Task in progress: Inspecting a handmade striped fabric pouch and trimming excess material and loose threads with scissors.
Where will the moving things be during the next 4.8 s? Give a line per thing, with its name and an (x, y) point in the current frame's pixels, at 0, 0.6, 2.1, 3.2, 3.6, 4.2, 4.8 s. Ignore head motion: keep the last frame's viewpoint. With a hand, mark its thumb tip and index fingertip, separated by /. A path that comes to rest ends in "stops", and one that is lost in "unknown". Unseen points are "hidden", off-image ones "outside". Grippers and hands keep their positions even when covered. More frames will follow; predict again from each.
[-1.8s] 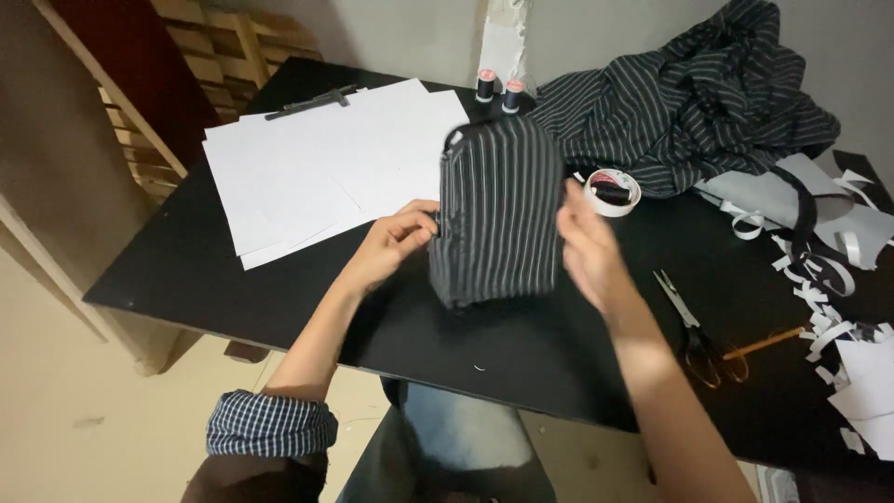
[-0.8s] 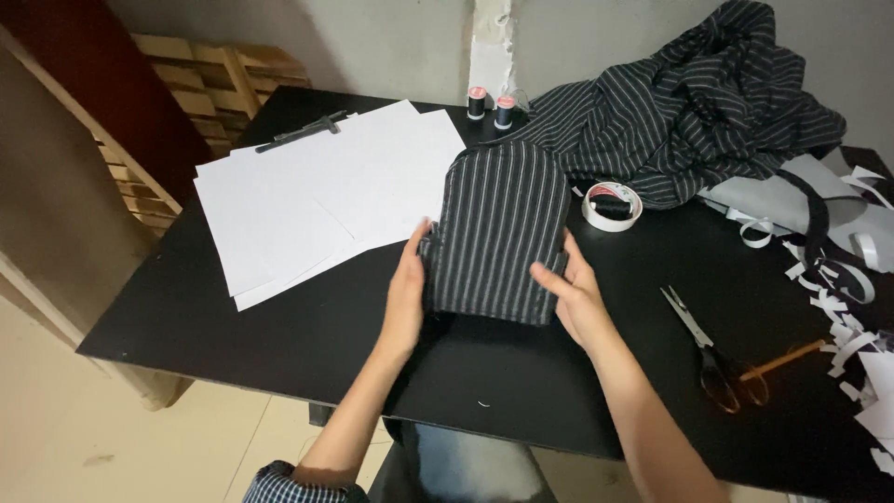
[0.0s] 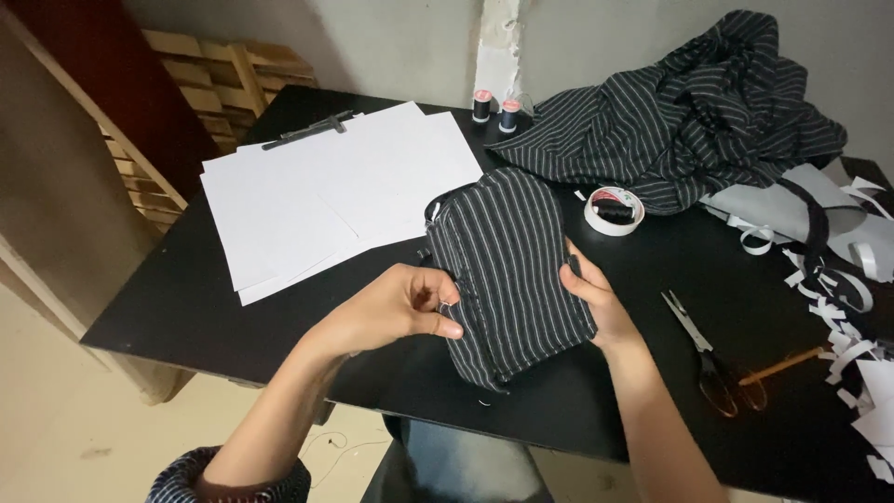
black striped fabric pouch: (508, 277) (529, 268) (536, 251) (498, 275) (510, 248) (512, 218) (518, 220)
left hand: (462, 333)/(458, 319) (478, 286)/(485, 306) (561, 338)/(511, 285) (433, 280)/(415, 247) (439, 242)/(444, 221) (478, 255)/(450, 214) (473, 265)/(442, 219)
right hand: (566, 265)/(557, 228) (584, 263)/(578, 226) (549, 294)/(549, 296) (593, 301)/(573, 299) (534, 278)/(558, 259) (557, 274)/(578, 218) (566, 268)/(588, 223)

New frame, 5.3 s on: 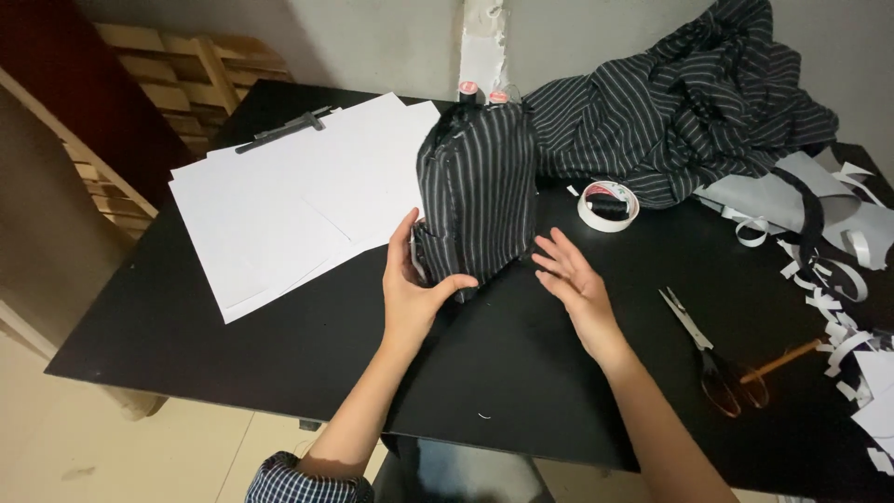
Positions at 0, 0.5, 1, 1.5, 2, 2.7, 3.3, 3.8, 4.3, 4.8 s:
black striped fabric pouch: (475, 198) (508, 214) (518, 194) (527, 211) (521, 217) (525, 233) (553, 288) (570, 276) (553, 224) (511, 213)
left hand: (479, 280)/(413, 209) (486, 283)/(488, 259) (490, 290)/(506, 279) (464, 276)/(448, 240) (471, 275)/(460, 245) (514, 312)/(469, 221) (558, 307)/(534, 331) (528, 301)/(533, 317) (532, 296)/(469, 246) (487, 268)/(454, 239)
right hand: (542, 277)/(555, 230) (522, 287)/(533, 248) (528, 282)/(568, 240) (592, 269)/(590, 253) (592, 265)/(587, 257) (587, 246)/(570, 249) (600, 241)/(578, 259) (650, 240)/(616, 240) (625, 260)/(627, 219) (645, 251)/(624, 229)

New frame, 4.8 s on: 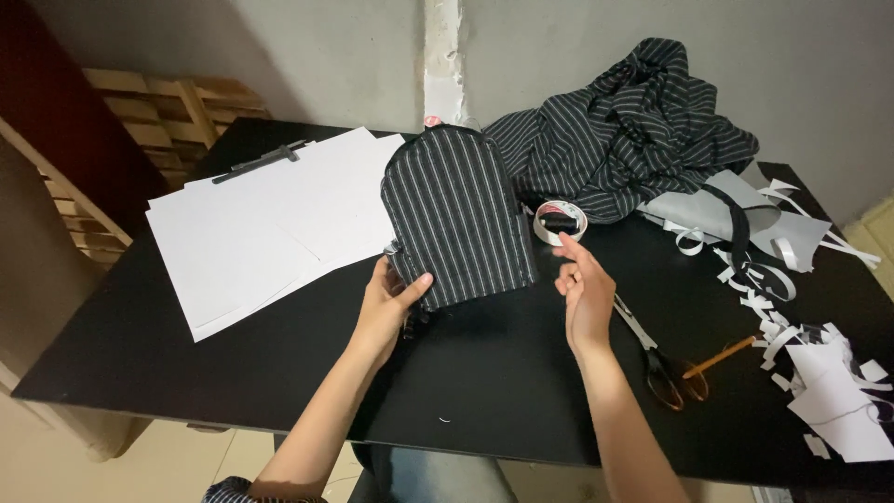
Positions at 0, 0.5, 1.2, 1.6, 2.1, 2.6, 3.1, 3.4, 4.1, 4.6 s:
black striped fabric pouch: (455, 219) (469, 224) (462, 217) (470, 202) (483, 300) (455, 395) (476, 417) (471, 411) (469, 417) (469, 421)
scissors with orange and black handles: (652, 352) (652, 352) (652, 352) (652, 352) (695, 350) (668, 400) (619, 404) (618, 401) (626, 424) (636, 437)
left hand: (438, 271)/(411, 249) (444, 275)/(418, 253) (451, 270)/(411, 234) (453, 262)/(414, 213) (431, 251)/(418, 219) (470, 283)/(474, 264) (505, 323)/(510, 298) (498, 312)/(507, 291) (505, 307)/(512, 306) (505, 306)/(513, 309)
right hand: (580, 253)/(563, 235) (563, 253)/(549, 239) (572, 280)/(575, 252) (655, 381)/(680, 359) (705, 389)/(709, 379) (644, 464)/(711, 445) (624, 457)/(679, 442) (607, 478)/(677, 441) (648, 465)/(672, 462) (648, 478)/(650, 475)

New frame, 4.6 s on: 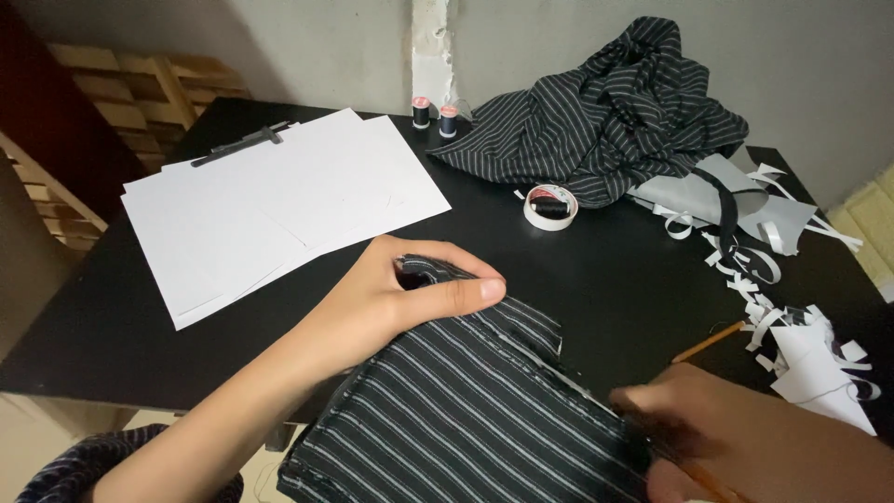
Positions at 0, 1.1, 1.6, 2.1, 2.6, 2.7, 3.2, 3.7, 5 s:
black striped fabric pouch: (461, 408) (394, 400) (381, 403) (398, 325) (441, 248) (442, 248) (438, 235) stops
scissors with orange and black handles: (626, 419) (646, 445) (644, 440) (582, 418) (482, 358) (481, 351) (491, 364) (495, 350) (491, 326)
left hand: (499, 289)/(506, 292) (516, 311)/(522, 317) (559, 324)/(511, 322) (529, 315)/(530, 269) (444, 296)/(449, 300) (446, 287)/(449, 293) (459, 268)/(458, 277) (452, 278)/(455, 281) (461, 271)/(460, 275)
right hand: (638, 459)/(640, 457) outside/(704, 491) outside/(727, 486) (601, 451)/(597, 470) (467, 377)/(494, 419) (468, 373)/(496, 414) (493, 388)/(510, 433) (496, 366)/(517, 414) (487, 350)/(516, 388)

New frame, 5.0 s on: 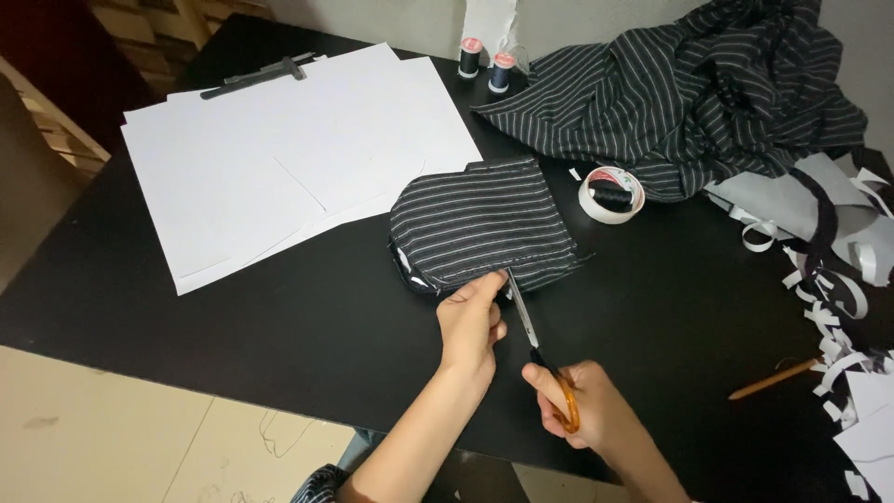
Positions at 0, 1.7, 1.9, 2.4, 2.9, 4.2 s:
scissors with orange and black handles: (536, 351) (558, 369) (553, 363) (549, 349) stops
left hand: (504, 274)/(502, 278) (500, 312)/(505, 306) (500, 266)/(509, 285) (504, 261)/(510, 274) (508, 266)/(511, 277) (515, 278)/(504, 291)
right hand: (523, 367)/(551, 417) (541, 389)/(561, 431) (553, 381)/(561, 420) (537, 366)/(571, 411) (537, 371)/(571, 418) (536, 374)/(578, 425)

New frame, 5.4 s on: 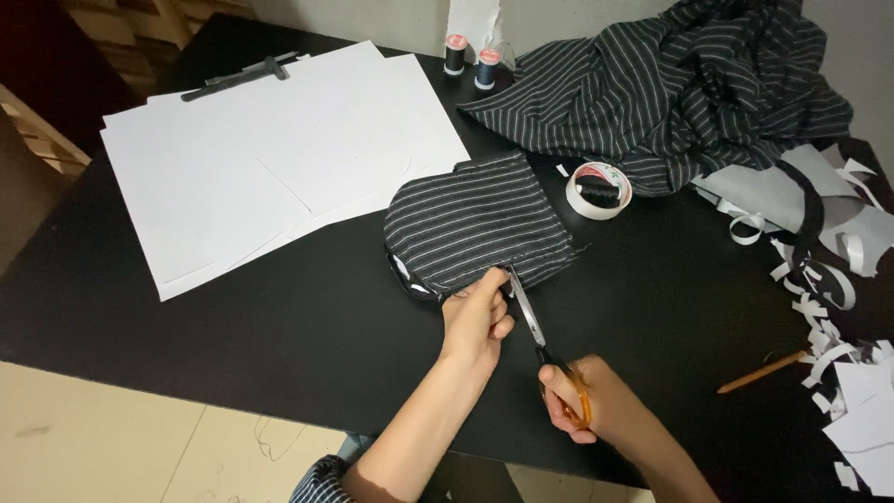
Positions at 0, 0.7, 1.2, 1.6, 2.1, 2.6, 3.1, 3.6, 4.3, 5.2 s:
scissors with orange and black handles: (542, 349) (542, 348) (544, 350) (542, 356) (571, 374) (557, 368) (543, 348) (543, 348) (547, 370) (616, 345)
left hand: (504, 272)/(495, 285) (505, 277)/(476, 299) (507, 280)/(469, 304) (503, 291)/(491, 305) (491, 272)/(506, 265) (498, 277)/(496, 269) (502, 265)/(501, 271) (502, 269)/(502, 276) (496, 271)/(501, 267) (517, 286)/(515, 301)
right hand: (532, 370)/(565, 417) (533, 370)/(576, 425) (531, 370)/(571, 419) (530, 384)/(554, 418) (561, 392)/(594, 438) (548, 392)/(577, 431) (534, 366)/(564, 411) (529, 370)/(570, 414) (545, 403)/(565, 437) (607, 361)/(619, 417)

